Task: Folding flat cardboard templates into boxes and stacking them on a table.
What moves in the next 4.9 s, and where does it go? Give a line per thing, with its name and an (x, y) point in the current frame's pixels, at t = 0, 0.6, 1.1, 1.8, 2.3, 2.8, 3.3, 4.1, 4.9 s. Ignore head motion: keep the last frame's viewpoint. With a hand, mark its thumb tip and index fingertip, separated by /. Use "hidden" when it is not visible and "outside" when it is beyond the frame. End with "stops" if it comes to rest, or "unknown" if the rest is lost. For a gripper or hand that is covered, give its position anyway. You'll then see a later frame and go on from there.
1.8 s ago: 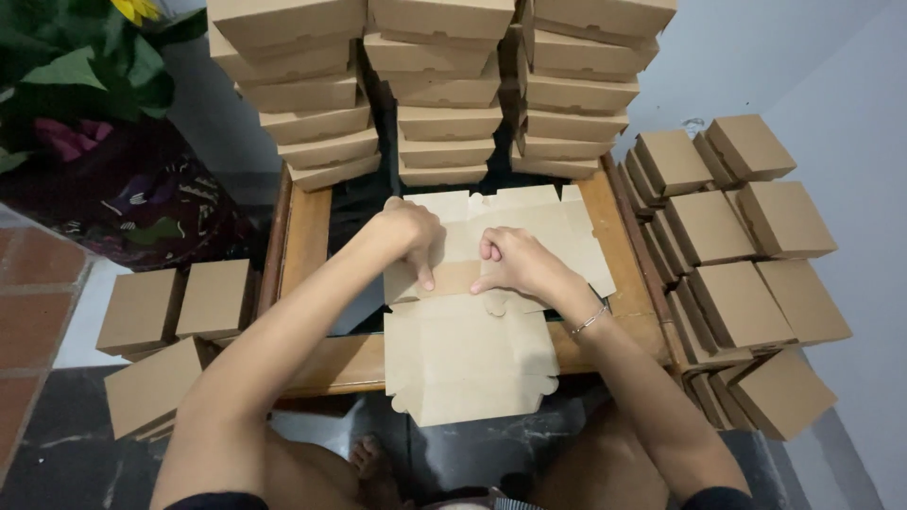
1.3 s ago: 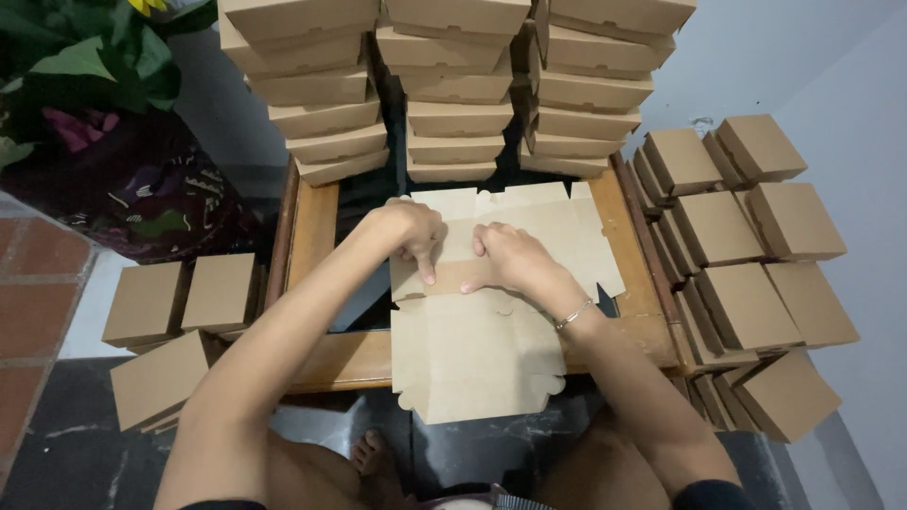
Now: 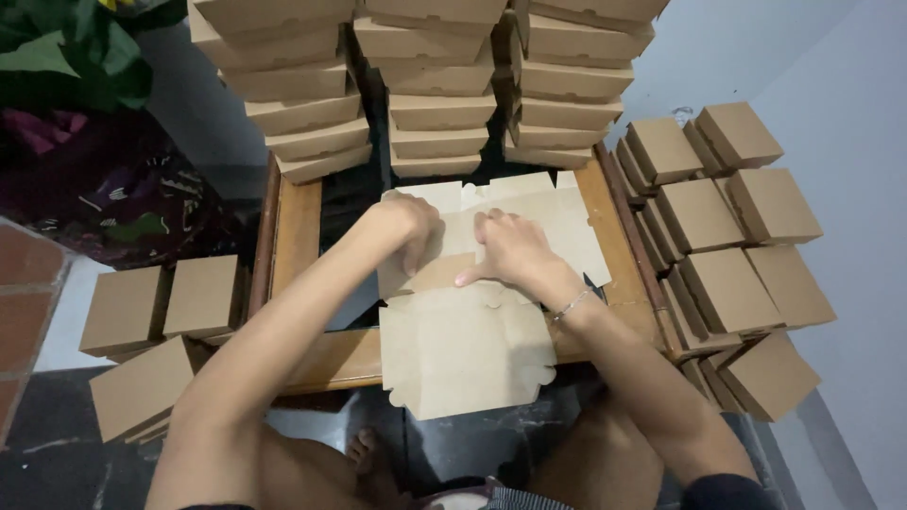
flat cardboard box template: (493, 235) (490, 241) (489, 239) (487, 237) (477, 238) (445, 247) stops
left hand: (407, 271)/(420, 243) (463, 289)/(455, 242) (471, 294)/(450, 235) (414, 287)/(398, 215) (455, 284)/(448, 271) (444, 249)/(436, 256) (439, 309)/(435, 265) (464, 303)/(465, 228) (462, 282)/(464, 230)
right hand: (464, 287)/(485, 244) (484, 275)/(501, 249) (484, 271)/(504, 251) (483, 273)/(497, 250) (478, 320)/(480, 273) (456, 335)/(460, 300) (457, 305)/(465, 296) (456, 288)/(468, 269) (471, 305)/(481, 276)

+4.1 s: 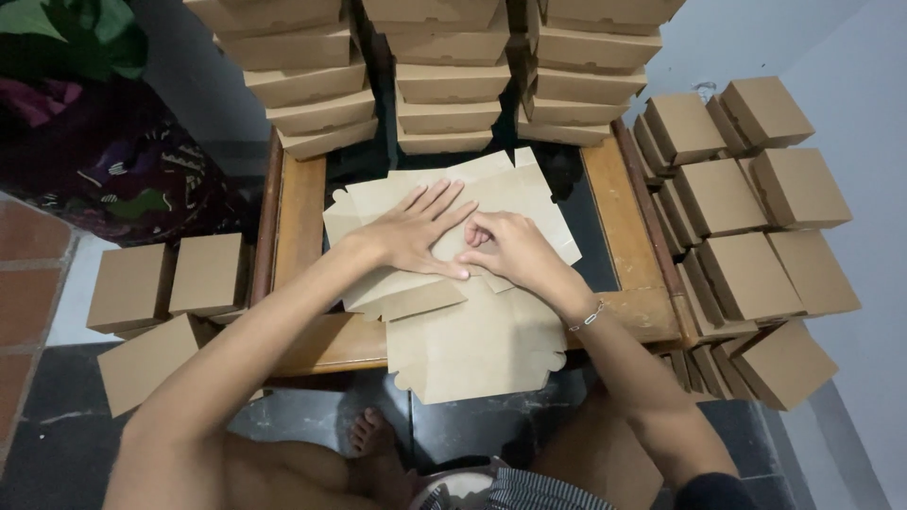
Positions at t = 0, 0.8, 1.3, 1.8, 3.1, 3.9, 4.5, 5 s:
flat cardboard box template: (452, 228) (450, 229) (449, 230) (448, 229) (450, 229) (449, 230) (418, 233) (407, 234)
left hand: (470, 280)/(471, 203) (468, 259)/(469, 206) (458, 242)/(468, 207) (456, 237)/(461, 208) (456, 240)/(469, 204) (460, 240)/(472, 204) (438, 279)/(426, 271) (460, 326)/(446, 275)
right hand: (461, 264)/(474, 245) (476, 282)/(487, 253) (471, 280)/(481, 253) (440, 279)/(462, 241) (457, 277)/(472, 188) (476, 274)/(497, 204) (484, 319)/(488, 259) (474, 310)/(482, 255)

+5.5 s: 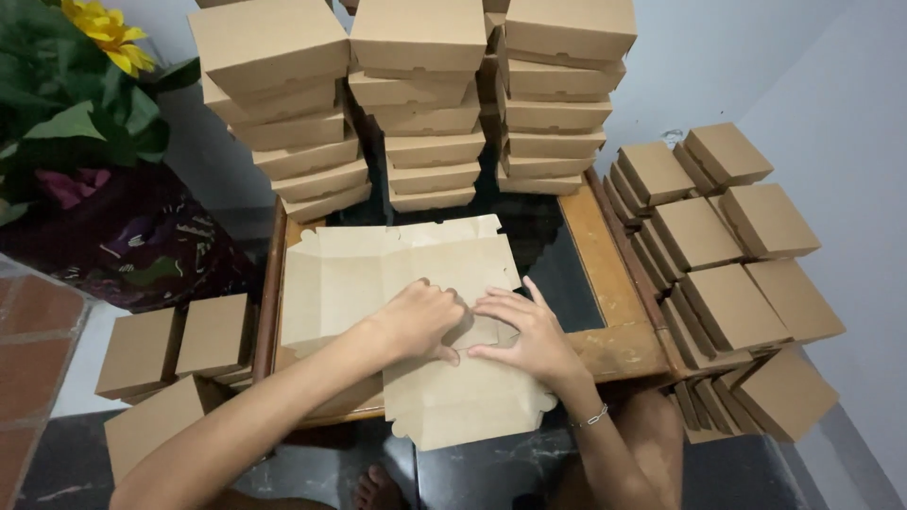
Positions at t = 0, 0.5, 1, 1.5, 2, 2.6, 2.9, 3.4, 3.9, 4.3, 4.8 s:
left hand: (451, 359)/(444, 317) (449, 351)/(445, 322) (441, 364)/(443, 316) (447, 326)/(441, 320) (440, 320)/(436, 318) (440, 312)/(437, 308) (434, 309)/(434, 304) (421, 308)/(422, 302) (421, 308)/(426, 297) stops
right hand: (471, 354)/(475, 314) (474, 351)/(478, 316) (477, 340)/(478, 318) (483, 323)/(480, 315) (489, 306)/(483, 296) (485, 325)/(491, 299) (469, 319)/(478, 290) (450, 337)/(460, 297) (421, 338)/(433, 305) (445, 336)/(468, 296) (493, 329)/(518, 293)

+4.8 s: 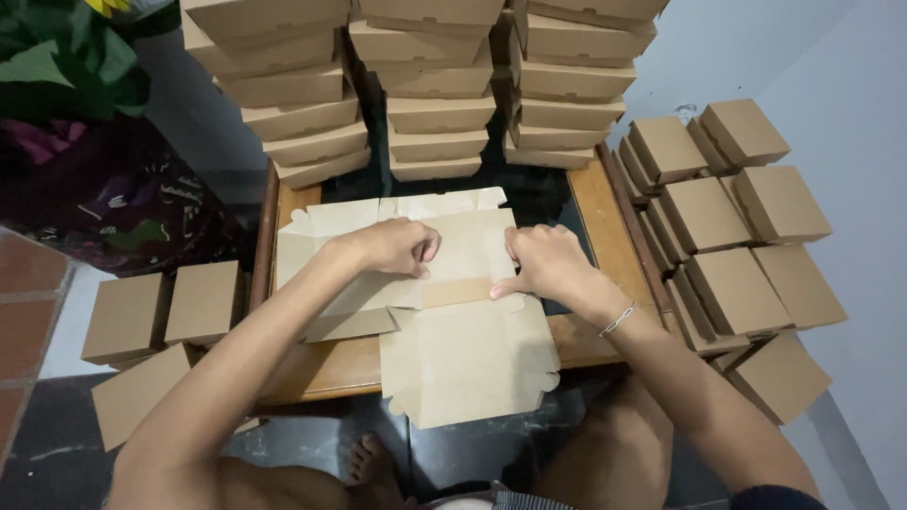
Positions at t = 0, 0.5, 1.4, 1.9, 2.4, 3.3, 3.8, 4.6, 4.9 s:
flat cardboard box template: (397, 261) (395, 263) (396, 262) (395, 268) (366, 266) (363, 273) stops
left hand: (423, 277)/(424, 264) (422, 278)/(423, 265) (468, 303)/(447, 264) (479, 310)/(458, 270) (435, 313)/(434, 294) (444, 299)/(447, 273) (458, 318)/(448, 274) (469, 314)/(450, 273) (466, 311)/(447, 272)
right hand: (495, 301)/(522, 265) (455, 306)/(472, 265) (492, 297)/(516, 262) (505, 314)/(511, 288) (494, 335)/(480, 298) (480, 331)/(479, 302) (477, 333)/(482, 307) (470, 298)/(465, 272) (475, 307)/(475, 269)

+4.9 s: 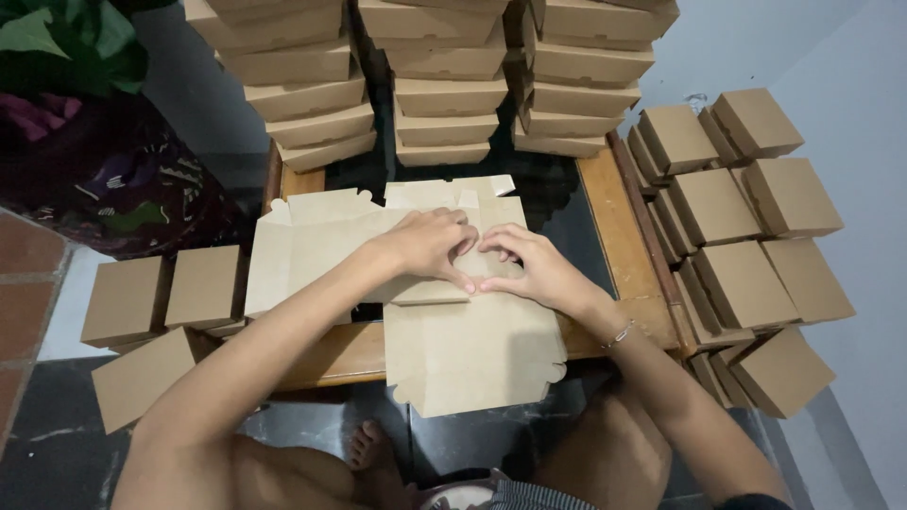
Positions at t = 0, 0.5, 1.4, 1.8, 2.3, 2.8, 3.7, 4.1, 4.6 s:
left hand: (470, 294)/(452, 256) (465, 290)/(449, 256) (469, 299)/(455, 256) (486, 298)/(469, 243) (469, 294)/(448, 237) (457, 283)/(437, 246) (442, 243)/(446, 175) (442, 241)/(450, 176) (440, 238)/(442, 182)

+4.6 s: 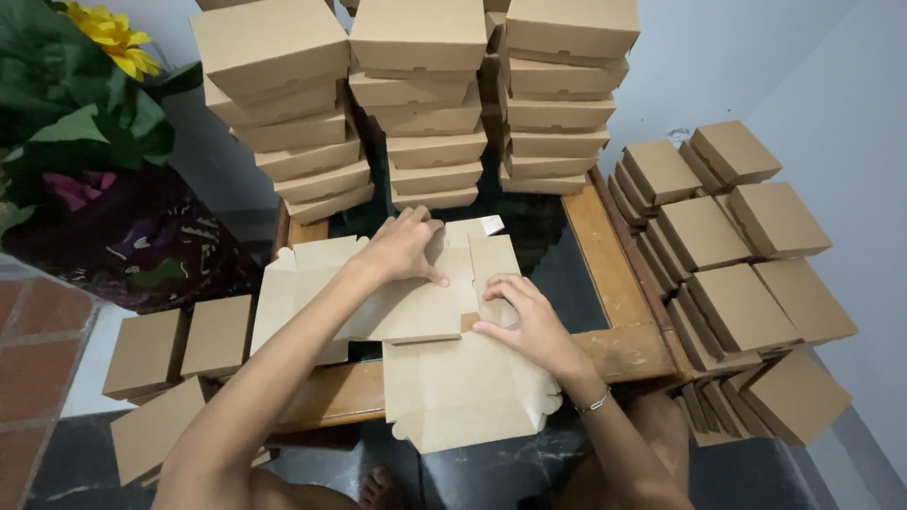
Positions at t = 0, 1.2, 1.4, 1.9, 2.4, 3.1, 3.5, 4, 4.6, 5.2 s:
flat cardboard box template: (370, 293) (320, 292) (311, 295) (443, 249) (506, 279) (506, 279) (506, 276) (511, 275) (517, 282) (516, 287)
left hand: (438, 282)/(439, 228) (363, 199)/(380, 189) (321, 180)/(320, 179) (345, 167)/(338, 138) (425, 338)/(408, 306) (433, 367)/(426, 311) (421, 335)/(418, 332) (429, 325)/(416, 326) (422, 314)/(426, 271) (420, 309)/(425, 274)
right hand: (476, 329)/(485, 301) (482, 355)/(478, 324) (467, 396)/(457, 344) (542, 309)/(562, 301) (567, 191)/(605, 141) (456, 306)/(457, 262) (459, 295)/(460, 256) (458, 300)/(449, 272) (444, 375)/(429, 314) (436, 381)/(416, 342)

